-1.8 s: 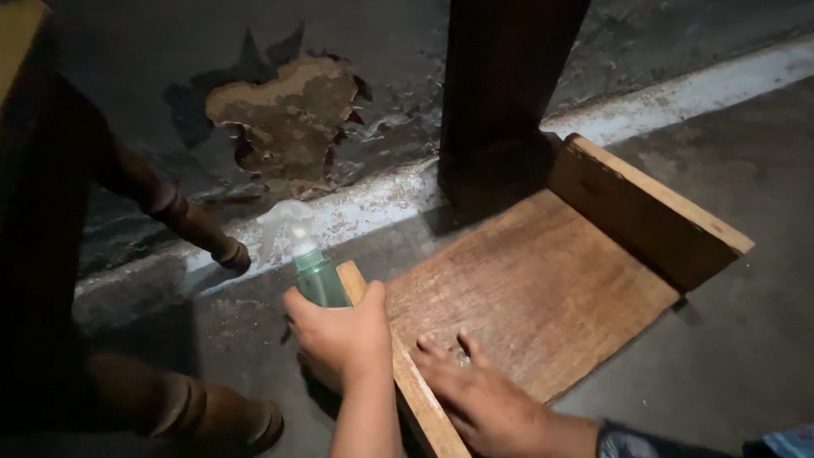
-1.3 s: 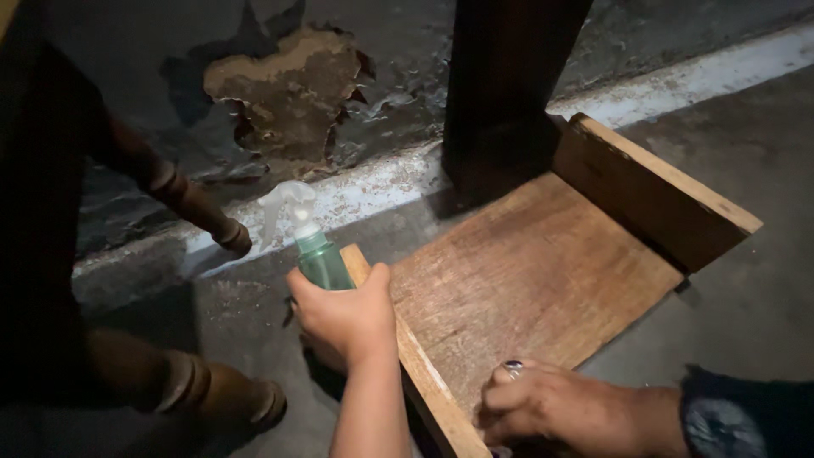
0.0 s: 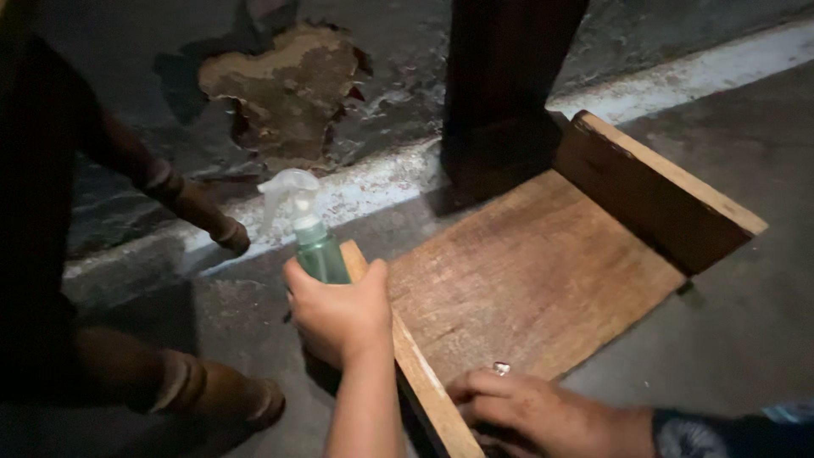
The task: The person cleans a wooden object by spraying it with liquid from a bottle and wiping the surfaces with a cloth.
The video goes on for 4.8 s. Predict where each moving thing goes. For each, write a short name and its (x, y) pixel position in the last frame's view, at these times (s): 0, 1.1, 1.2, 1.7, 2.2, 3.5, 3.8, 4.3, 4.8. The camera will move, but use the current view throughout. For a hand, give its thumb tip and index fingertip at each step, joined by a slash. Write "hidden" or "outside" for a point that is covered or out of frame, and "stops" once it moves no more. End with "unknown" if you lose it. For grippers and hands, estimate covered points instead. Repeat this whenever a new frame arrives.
green spray bottle: (320, 254) (324, 259) (324, 259) (325, 262) (322, 261) (326, 264) (324, 267) stops
gray-brown cloth: (499, 443) hidden hidden (467, 296) (596, 206) (583, 283) (480, 312) (515, 289) (475, 303)
right hand: (484, 446)/(451, 420) (557, 244)/(506, 215) (592, 240)/(562, 202) (492, 339)/(464, 303) (574, 256)/(592, 207) (533, 343)/(515, 292) (485, 316)/(473, 292) (511, 228)/(502, 212) (524, 245)/(521, 218)

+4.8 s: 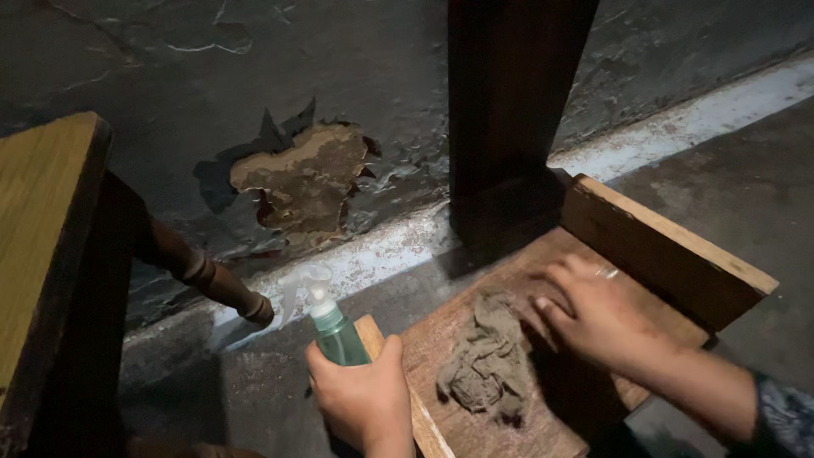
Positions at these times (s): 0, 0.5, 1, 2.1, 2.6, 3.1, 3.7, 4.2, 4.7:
green spray bottle: (340, 341) (342, 340) (341, 337) (339, 340) (339, 340) (340, 336) (356, 321) (581, 295) (642, 302)
gray-brown cloth: (486, 363) (426, 312) (490, 279) (420, 341) (497, 332) (463, 320) (588, 299) (751, 393) (784, 376)
low light-wood stool: (544, 350) (553, 330) (545, 327) (551, 331) (549, 324) (544, 335) (563, 382) stops
left hand: (389, 338)/(321, 342) (396, 339)/(328, 343) (391, 333)/(321, 339) (393, 339)/(324, 343) (393, 338)/(322, 343) (392, 334)/(326, 337) (392, 307)/(342, 321) (633, 294)/(572, 293) (581, 332)/(576, 328)
right hand: (529, 303)/(524, 275) (417, 388)/(416, 327) (497, 334)/(495, 287) (436, 398)/(416, 350) (516, 377)/(502, 339) (504, 346)/(478, 319) (600, 297)/(615, 284) (635, 347)/(593, 229) (665, 344)/(617, 269)

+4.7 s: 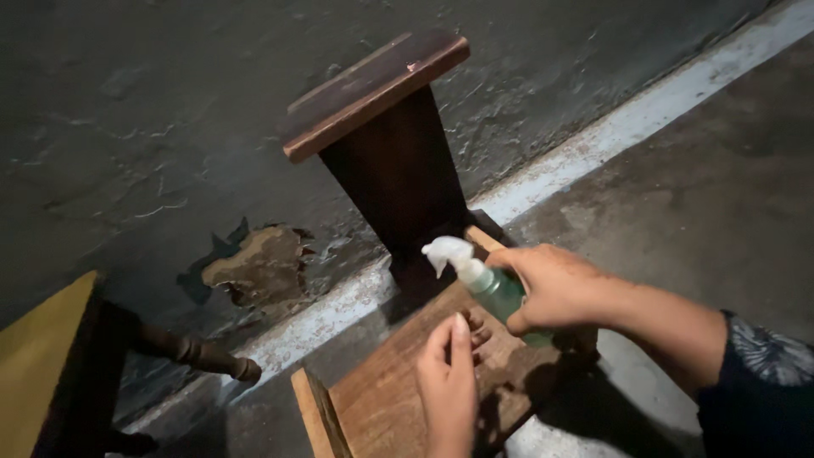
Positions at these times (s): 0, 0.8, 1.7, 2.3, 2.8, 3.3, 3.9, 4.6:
green spray bottle: (499, 295) (560, 266) (559, 300) (557, 297) (568, 250) (594, 195) (539, 263) (525, 258)
gray-brown cloth: (575, 341) (652, 314) (633, 345) (648, 338) (641, 317) (650, 282) (609, 325) (591, 318)
low light-wood stool: (426, 363) (447, 344) (448, 340) (440, 355) (450, 351) (459, 348) (434, 327) (433, 331)
left hand: (467, 324)/(475, 320) (487, 389)/(484, 337) (517, 428)/(484, 338) (488, 414)/(474, 343) (470, 389)/(469, 344) (451, 362)/(469, 339) (432, 300)/(436, 278) (448, 293)/(395, 303)
right hand: (509, 326)/(485, 270) (568, 300)/(571, 249) (578, 333)/(578, 301) (566, 346)/(571, 308) (573, 289)/(570, 253) (581, 243)/(586, 199) (541, 299)/(514, 221) (531, 297)/(516, 226)

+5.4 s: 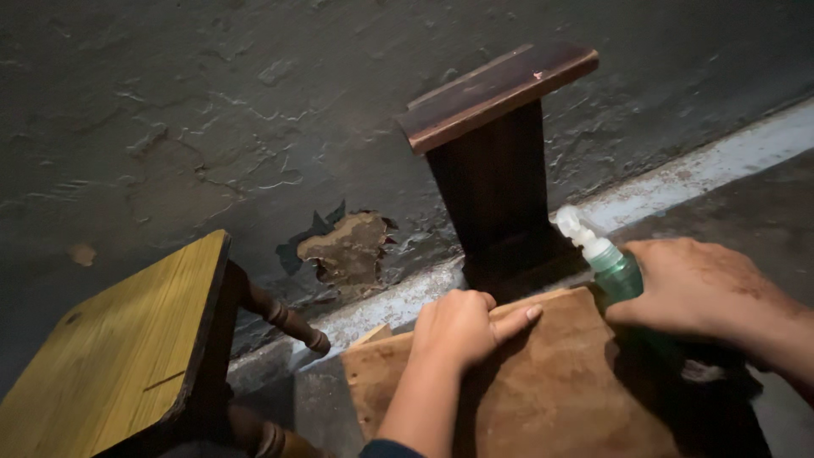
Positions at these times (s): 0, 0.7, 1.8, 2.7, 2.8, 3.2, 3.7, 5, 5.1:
green spray bottle: (619, 277) (630, 273) (577, 307) (447, 390) (449, 394) (471, 394) (430, 390) (425, 396) (425, 396)
gray-brown cloth: (712, 369) (661, 362) (624, 395) (489, 397) (492, 389) (512, 416) (505, 368) (522, 337) (526, 336)
low light-wood stool: (534, 382) (541, 356) (532, 365) (526, 349) stops
left hand: (540, 314)/(486, 330) (507, 284)/(475, 311) (507, 300)/(493, 289) (451, 418)/(459, 366) (454, 424)/(458, 365) (490, 419)/(450, 344) (463, 383)/(417, 371) (444, 396)/(417, 386) (441, 397)/(417, 381)
right hand: (622, 321)/(639, 282) (606, 296)/(644, 246) (550, 318)/(570, 265) (462, 385)/(481, 329) (463, 392)/(475, 353) (470, 379)/(494, 376) (495, 337)/(497, 334) (529, 354)/(524, 319) (533, 357)/(532, 320)

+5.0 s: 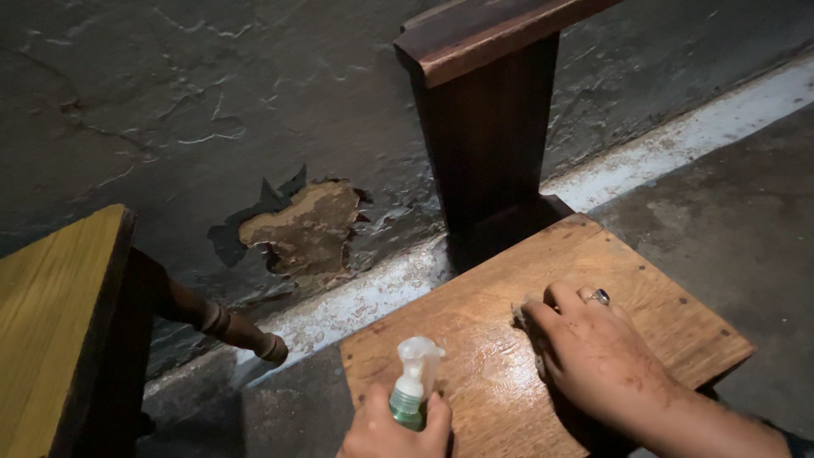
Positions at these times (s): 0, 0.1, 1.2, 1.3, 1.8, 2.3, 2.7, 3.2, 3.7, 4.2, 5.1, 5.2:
green spray bottle: (407, 407) (407, 408) (375, 398) (370, 399) (365, 398) (358, 397) (357, 400) (353, 401) (350, 402) (352, 398) (354, 397) (366, 397)
gray-brown cloth: (529, 326) (529, 323) (534, 356) (482, 397) (464, 272) (523, 262) (426, 381) (602, 258) (420, 363) (553, 282) (484, 449) (515, 403)
left hand: (432, 405)/(395, 396) (428, 407)/(396, 390) (420, 369)/(372, 390) (414, 367)/(377, 395) (409, 368)/(372, 396) (398, 362)/(376, 398) (395, 359)/(374, 398) (391, 361)/(373, 403) (387, 359)/(374, 396) (389, 358)/(374, 401) (394, 354)/(378, 397) (409, 360)/(377, 395)
right hand: (542, 346)/(527, 302) (542, 349)/(534, 303) (544, 375)/(542, 338) (486, 434)/(473, 396) (486, 307)/(448, 284) (529, 279)/(524, 236) (422, 443)/(400, 409) (623, 283)/(604, 243) (413, 418)/(393, 365) (595, 310)/(559, 265) outside outside/(522, 419)

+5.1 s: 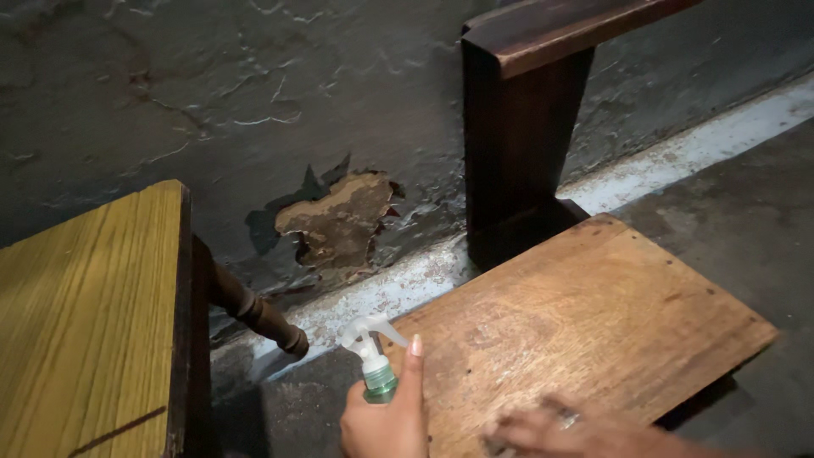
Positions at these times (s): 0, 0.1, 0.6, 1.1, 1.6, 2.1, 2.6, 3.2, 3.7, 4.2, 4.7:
green spray bottle: (379, 385) (391, 385) (454, 393) (462, 410) (444, 407) (428, 404) (409, 408) (389, 413) (397, 399) (410, 398) (406, 395)
gray-brown cloth: (499, 440) (533, 390) (551, 306) (603, 321) (650, 296) (589, 328) (467, 401) (538, 341) (501, 254) (572, 348) (561, 220)
left hand: (420, 342)/(400, 387) (435, 348)/(400, 384) (498, 378)/(447, 381) (494, 404)/(455, 389) (486, 389)/(447, 391) (464, 387)/(430, 394) unknown
right hand: outside (598, 450)/(542, 404) (578, 339)/(546, 300) (604, 271)/(595, 246) (664, 231)/(653, 215) (597, 363)/(591, 318) (518, 427)/(485, 403) (528, 398)/(517, 357) (527, 278)/(513, 265) (543, 410)/(520, 357) (566, 267)/(553, 235)

